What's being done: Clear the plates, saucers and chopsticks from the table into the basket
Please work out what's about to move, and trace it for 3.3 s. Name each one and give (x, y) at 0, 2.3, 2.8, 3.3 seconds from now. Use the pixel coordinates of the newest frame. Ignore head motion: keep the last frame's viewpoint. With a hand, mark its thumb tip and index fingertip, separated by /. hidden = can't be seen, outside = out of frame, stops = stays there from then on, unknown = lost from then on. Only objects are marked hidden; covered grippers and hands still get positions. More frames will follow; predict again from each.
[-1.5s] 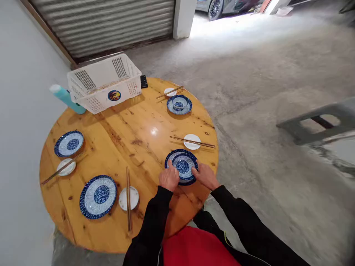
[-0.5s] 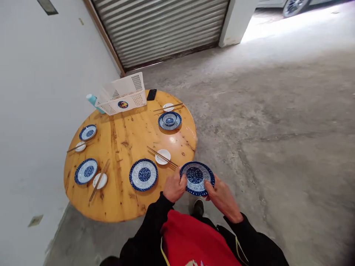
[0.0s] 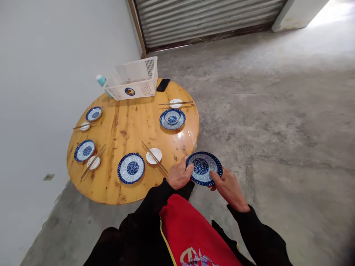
stack of blue patterned bowls: (204, 168) (180, 114) (237, 86) (224, 73)
left hand: (191, 165)/(190, 160) (174, 116)/(169, 116) (230, 87)/(220, 90) (223, 74)/(209, 81)
right hand: (210, 171)/(209, 173) (184, 112)/(180, 113) (239, 84)/(232, 89) (224, 72)/(216, 78)

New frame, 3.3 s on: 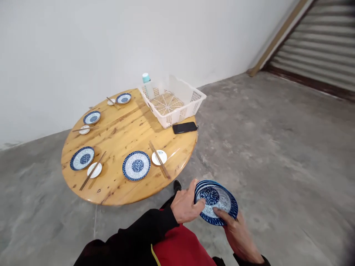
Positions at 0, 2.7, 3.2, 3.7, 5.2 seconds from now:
left hand: (205, 200)/(199, 182) (163, 171)/(163, 176) (162, 178)/(163, 178) outside outside/(7, 242)

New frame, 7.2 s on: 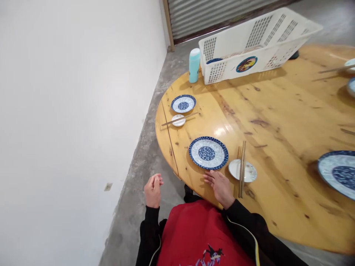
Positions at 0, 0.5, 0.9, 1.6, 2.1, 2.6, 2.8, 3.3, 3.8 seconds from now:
blue patterned plate: (183, 104) (183, 104) (183, 104) (184, 98) (201, 131) (202, 147) (202, 147) (202, 144) (202, 143)
blue patterned plate: (208, 153) (208, 153) (203, 151) (202, 145) (197, 141) hidden hidden hidden hidden
left hand: (158, 175)/(160, 176) (159, 123)/(160, 126) (170, 109)/(169, 111) (174, 102)/(173, 103) (185, 125)/(180, 127) (189, 139)/(183, 140) (189, 136)/(184, 140) (191, 134)/(185, 136) (191, 132)/(187, 134)
right hand: (209, 169)/(211, 173) (209, 166)/(211, 170) (202, 162)/(204, 167) (202, 154)/(200, 159) (216, 141)/(212, 146) (212, 159)/(209, 164) (211, 159)/(209, 164) (213, 156)/(212, 159) (209, 156)/(207, 159)

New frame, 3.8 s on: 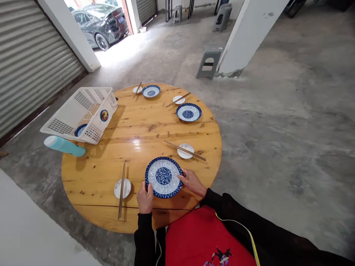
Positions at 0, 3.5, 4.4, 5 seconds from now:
blue patterned plate: (164, 177) (195, 105) (181, 72) (156, 88)
left hand: (149, 183)/(150, 189) (190, 114)/(191, 116) (179, 82)/(180, 83) (159, 96)/(162, 96)

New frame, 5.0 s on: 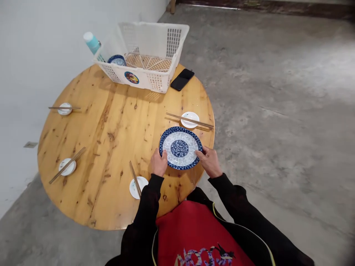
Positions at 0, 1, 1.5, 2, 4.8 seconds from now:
blue patterned plate: (180, 148) (179, 145) (177, 145) (202, 146) (158, 71)
left hand: (163, 151)/(164, 154) (164, 151)/(161, 148) (163, 149)/(164, 147) (181, 148)/(180, 149) (148, 69)/(146, 70)
right hand: (196, 151)/(198, 155) (191, 145)/(194, 145) unknown

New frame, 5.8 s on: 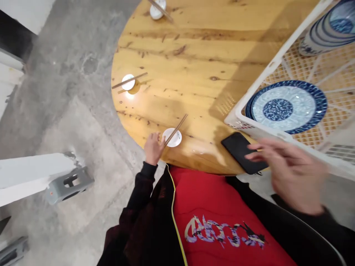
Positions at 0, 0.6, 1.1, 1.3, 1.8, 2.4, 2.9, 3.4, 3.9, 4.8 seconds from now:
pair of wooden chopsticks: (175, 131) (178, 132) (187, 135) (185, 136) (160, 134) (128, 117) (108, 65) (107, 37) (115, 32) (145, 21)
pair of wooden chopsticks: (129, 81) (129, 81) (129, 81) (129, 81) (129, 81) (128, 91) (104, 62) (99, 29) (108, 24) (141, 8)
left hand: (163, 136)/(160, 134) (165, 149)/(165, 148) (176, 156)/(176, 151) (167, 150)/(168, 150) (118, 97)/(117, 92) (120, 106)/(124, 108) (103, 85)/(109, 90) (106, 54)/(110, 58) (115, 23)/(117, 27) (149, 9)/(147, 16)
right hand: (248, 150)/(247, 146) (180, 149)/(182, 150) (170, 141)/(172, 145) (170, 142)/(173, 144) (146, 134)/(152, 137) (113, 110)/(121, 114) (91, 62)/(100, 75) (90, 28)/(97, 47) (105, 14)/(109, 30) (144, 0)/(146, 14)

